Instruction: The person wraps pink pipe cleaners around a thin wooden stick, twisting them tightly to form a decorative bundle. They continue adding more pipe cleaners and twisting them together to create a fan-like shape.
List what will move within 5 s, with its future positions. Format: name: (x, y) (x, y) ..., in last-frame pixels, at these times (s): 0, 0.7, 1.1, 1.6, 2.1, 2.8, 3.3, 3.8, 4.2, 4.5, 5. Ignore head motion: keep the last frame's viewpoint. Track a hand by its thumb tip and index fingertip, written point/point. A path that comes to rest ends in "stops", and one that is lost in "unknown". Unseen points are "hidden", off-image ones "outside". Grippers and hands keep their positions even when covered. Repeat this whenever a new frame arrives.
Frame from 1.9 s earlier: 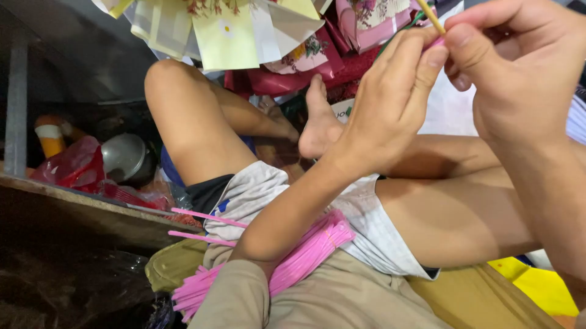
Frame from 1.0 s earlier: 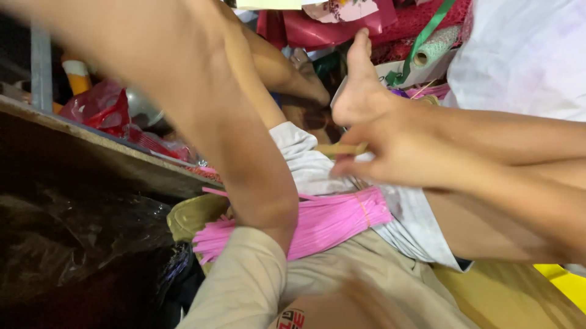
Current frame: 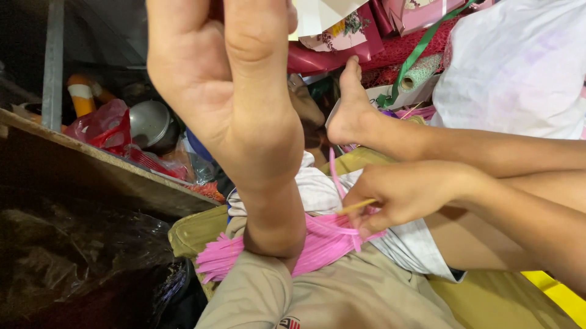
thin wooden stick: (359, 206) (557, 46) (541, 49) (572, 53) (499, 148) (513, 89) (541, 69) outside outside outside outside
folded bunch of pink pipe cleaners: hidden (467, 14) (442, 22) outside (439, 8) (441, 11) (474, 51) (526, 33) hidden hidden hidden
pink pipe cleaner: (376, 51) outside (499, 25) (534, 33) (343, 5) outside outside outside outside (420, 60) (450, 122)
left hand: outside/(274, 25) (476, 3)/outside (460, 5)/outside outside outside outside (494, 32)/(510, 13) outside outside outside/(400, 25) (431, 23)/(411, 46)
right hand: (358, 236)/(370, 232) (468, 44)/(487, 17) (461, 49)/(456, 57) (510, 22)/(481, 56) (458, 95)/(450, 85) (471, 43)/(482, 30) (518, 10)/(527, 16) (522, 61)/outside outside outside outside

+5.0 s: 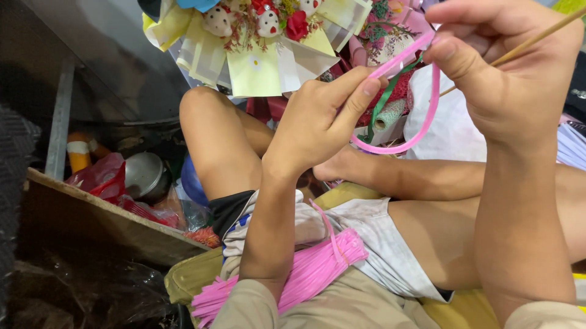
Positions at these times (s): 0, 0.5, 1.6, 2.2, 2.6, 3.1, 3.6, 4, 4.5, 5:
thin wooden stick: (513, 53) (538, 68) (490, 80) (474, 95) (478, 93) (468, 96) (462, 90) (457, 98) (465, 92) (455, 81)
folded bunch of pink pipe cleaners: hidden (389, 100) hidden hidden hidden hidden hidden hidden hidden (376, 101)
pink pipe cleaner: (389, 151) (457, 60) outside (550, 126) (526, 87) (487, 88) (562, 159) (512, 153) (474, 101) (458, 48)
left hand: (373, 86)/(365, 101) (433, 113)/(410, 72) (517, 149)/(506, 142) (472, 162)/(476, 153) (469, 127)/(465, 135) (460, 123)/(458, 128) (475, 167)/(498, 146) (460, 164)/(469, 152) (428, 147)/(434, 158) (401, 99)/(382, 102)
right hand: (430, 39)/(435, 13) outside/(552, 67) (526, 64)/(516, 57) (498, 80)/(494, 73) (500, 80)/(493, 73) (487, 80)/(479, 77) (483, 71)/(460, 74) (482, 85)/(472, 75) (491, 63)/(486, 62) (411, 58)/(398, 63)

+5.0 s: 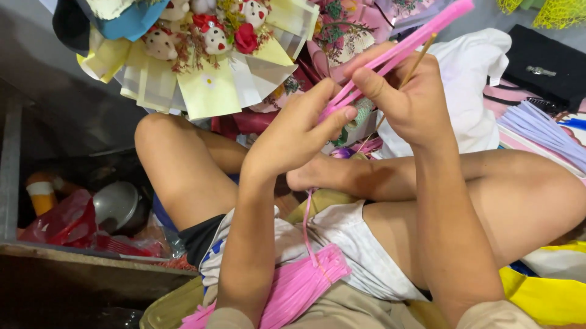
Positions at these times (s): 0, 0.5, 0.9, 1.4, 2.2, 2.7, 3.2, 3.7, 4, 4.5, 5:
thin wooden stick: (401, 87) (422, 80) (471, 86) (443, 77) (389, 98) (375, 137) (354, 103) (346, 128) (362, 141) (383, 123) (358, 103)
folded bunch of pink pipe cleaners: (328, 114) (335, 108) hidden hidden (296, 116) (293, 118) (289, 120) (287, 122) (305, 121) (319, 130) hidden
pink pipe cleaner: (398, 53) (410, 63) (448, 68) (432, 57) (398, 70) (399, 105) (364, 64) (366, 103) (392, 117) (421, 106) (399, 65)
left hand: (352, 110)/(334, 114) (334, 106)/(338, 126) (362, 122)/(366, 135) (354, 111)/(341, 113) (316, 106)/(326, 110) (318, 133)/(322, 147) (306, 98)/(310, 96) (310, 114)/(317, 105) (326, 112)/(330, 107) (322, 118)/(334, 115) (304, 107)/(316, 104)
right hand: (353, 69)/(343, 73) (364, 62)/(363, 73) (416, 51)/(410, 67) (390, 44)/(386, 66) (338, 98)/(337, 79) (321, 131)/(325, 129) (315, 94)/(329, 114) (314, 107)/(318, 108) (334, 98)/(336, 106) (336, 105)/(341, 107) (326, 95)/(330, 102)

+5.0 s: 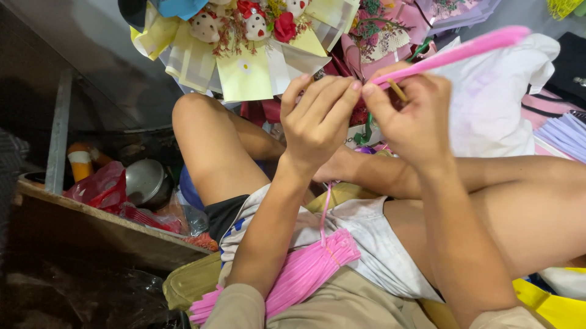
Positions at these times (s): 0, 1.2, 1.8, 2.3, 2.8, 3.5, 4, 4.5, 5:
thin wooden stick: (399, 93) (401, 93) (398, 93) (446, 99) (414, 103) (399, 99) (395, 103) (444, 96) (424, 71)
folded bunch of pink pipe cleaners: hidden hidden (333, 101) (306, 94) (368, 97) (346, 119) (345, 117) (390, 101) (379, 102)
pink pipe cleaner: (449, 57) (433, 49) (379, 93) (298, 64) (377, 88) (358, 95) (365, 96) (412, 75) (394, 124)
left hand: (348, 91)/(359, 90) (359, 83)/(359, 77) (326, 68)/(330, 63) (292, 64)/(283, 55) (357, 95)/(376, 77) (343, 85)/(359, 69) (338, 79)/(350, 76) (382, 96)/(391, 70) (363, 95)/(376, 73)
right hand: (369, 83)/(371, 91) (371, 77)/(371, 86) (357, 87)/(359, 89) (436, 53)/(441, 68) (363, 104)/(367, 77) (357, 95)/(358, 95) (351, 103)/(351, 98) (399, 70)/(393, 74) (450, 43)/(402, 87)

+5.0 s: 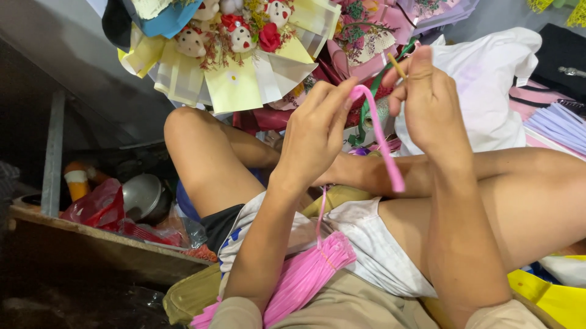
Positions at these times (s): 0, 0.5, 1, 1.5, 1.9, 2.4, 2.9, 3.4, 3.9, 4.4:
thin wooden stick: (403, 75) (428, 123) (386, 103) (388, 109) (381, 49) (399, 53) (404, 108) (376, 106) (320, 50) (309, 49)
folded bunch of pink pipe cleaners: (361, 107) (352, 108) (344, 109) (345, 103) (346, 97) (341, 102) (328, 103) (314, 104) (299, 105) (282, 109)
pink pipe cleaner: (377, 128) (347, 145) (347, 138) (362, 152) (375, 142) (373, 143) (365, 114) (333, 126) (331, 114) (332, 95)
left hand: (345, 102)/(356, 80) (337, 117)/(338, 118) (341, 107)/(339, 94) (338, 123)/(344, 123) (337, 97)/(343, 102) (335, 106)/(344, 108) (344, 119)/(343, 129) (321, 119)/(312, 128) (293, 91)/(300, 108) (300, 110)/(306, 100)
right hand: (424, 48)/(383, 91) (366, 100)/(361, 93) (405, 102)/(406, 106) (380, 106)/(378, 105) (347, 96)/(351, 96) (345, 103)/(346, 104) (375, 110)/(374, 116) (343, 138)/(352, 140) (350, 120)/(344, 118) (367, 94)/(373, 98)

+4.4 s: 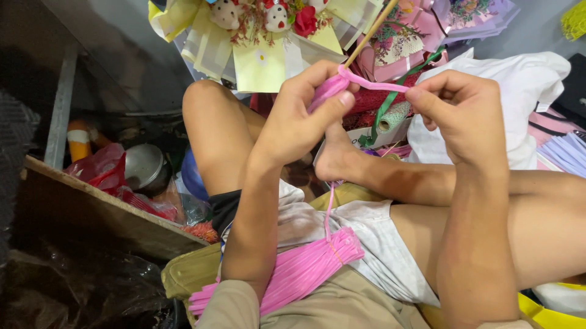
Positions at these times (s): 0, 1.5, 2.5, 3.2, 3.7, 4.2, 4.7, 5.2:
thin wooden stick: (371, 32) (426, 100) (457, 169) (445, 176) (451, 185) (454, 214) (476, 206) (443, 93)
folded bunch of pink pipe cleaners: (328, 91) hidden hidden (342, 162) (344, 166) (339, 180) (352, 186) (359, 132)
pink pipe cleaner: (377, 86) (383, 69) (383, 131) (387, 144) (391, 148) (390, 174) (403, 177) (401, 115)
left hand: (349, 95)/(354, 86) (375, 116)/(376, 116) (359, 153)/(345, 165) (359, 162)/(355, 162) (368, 162)/(355, 166) (370, 191)/(388, 180) (375, 189)/(396, 175) (383, 127)/(380, 130)
right hand: (409, 91)/(414, 96) (379, 29)/(405, 42) (403, 112)/(407, 116) (407, 123)/(424, 125) (406, 120)/(420, 127) (403, 153)/(405, 153) (418, 154)/(413, 154) (417, 128)/(423, 135)

